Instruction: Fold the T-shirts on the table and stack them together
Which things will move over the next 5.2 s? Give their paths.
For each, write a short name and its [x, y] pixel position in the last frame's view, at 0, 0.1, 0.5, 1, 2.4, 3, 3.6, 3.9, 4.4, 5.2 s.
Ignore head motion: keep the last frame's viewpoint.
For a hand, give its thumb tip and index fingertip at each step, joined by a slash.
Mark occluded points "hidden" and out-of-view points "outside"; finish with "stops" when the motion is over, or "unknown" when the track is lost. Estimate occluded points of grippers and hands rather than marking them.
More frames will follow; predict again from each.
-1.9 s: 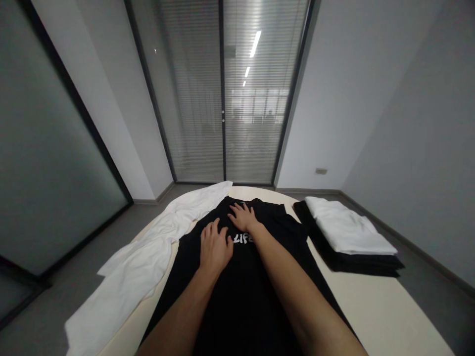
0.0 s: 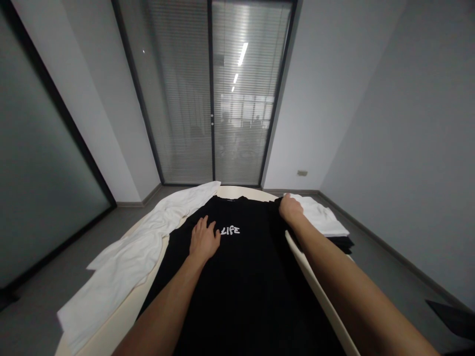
left hand: [216, 230]/[214, 222] [216, 230]/[214, 222] [217, 231]/[214, 222] [217, 231]/[214, 222] [217, 230]/[215, 221] [218, 230]/[216, 221] [218, 230]/[216, 222] [219, 231]/[216, 221] [219, 231]/[216, 222] [226, 233]/[220, 220]

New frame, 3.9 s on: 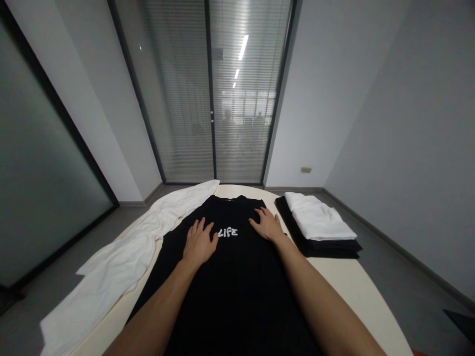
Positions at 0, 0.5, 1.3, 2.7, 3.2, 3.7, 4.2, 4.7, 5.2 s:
left hand: [214, 234]/[212, 223] [214, 234]/[212, 223] [221, 235]/[216, 221] [238, 257]/[236, 236] [243, 267]/[248, 244] [246, 272]/[249, 244] [245, 268]/[244, 241] [238, 252]/[245, 237] [243, 259]/[247, 240]
right hand: [251, 219]/[255, 210] [244, 219]/[251, 208] [247, 213]/[258, 204] [281, 240]/[280, 228] [280, 238]/[280, 225] [281, 232]/[280, 230] [270, 239]/[271, 231] [259, 261]/[254, 251] [269, 279]/[280, 283]

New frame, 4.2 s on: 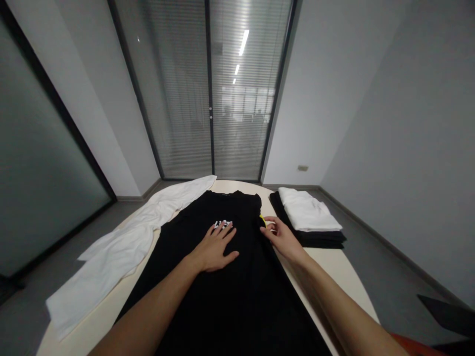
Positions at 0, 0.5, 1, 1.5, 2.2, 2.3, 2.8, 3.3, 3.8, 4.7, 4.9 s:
left hand: [237, 254]/[238, 231] [231, 240]/[238, 226] [235, 246]/[240, 229] [237, 250]/[242, 231] [236, 244]/[245, 229] [238, 241]/[246, 229] [242, 222]/[244, 222] [238, 230]/[241, 226] [233, 226]/[237, 224] [230, 230]/[236, 227] [229, 228]/[235, 226]
right hand: [261, 227]/[262, 221] [249, 247]/[246, 239] [258, 262]/[268, 266] [265, 271]/[280, 271] [265, 264]/[252, 263] [264, 266]/[254, 265] [258, 256]/[250, 254] [261, 281]/[250, 280] [242, 299]/[231, 290] [261, 352]/[251, 341] [250, 348]/[235, 348]

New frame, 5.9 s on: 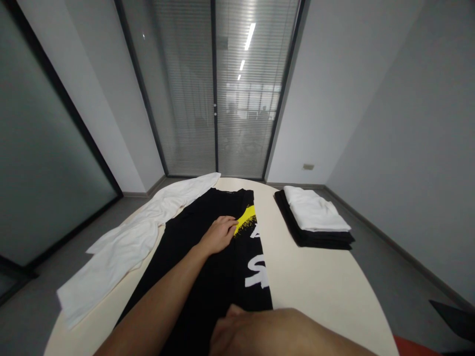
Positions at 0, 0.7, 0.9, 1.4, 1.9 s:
black T-shirt with white and yellow print: [222, 266] [218, 263] [218, 263] [219, 259] [218, 257]
left hand: [236, 226]/[239, 224] [236, 226]/[239, 225] [235, 226]/[238, 224] [234, 224]/[237, 222] [229, 218]/[235, 218]

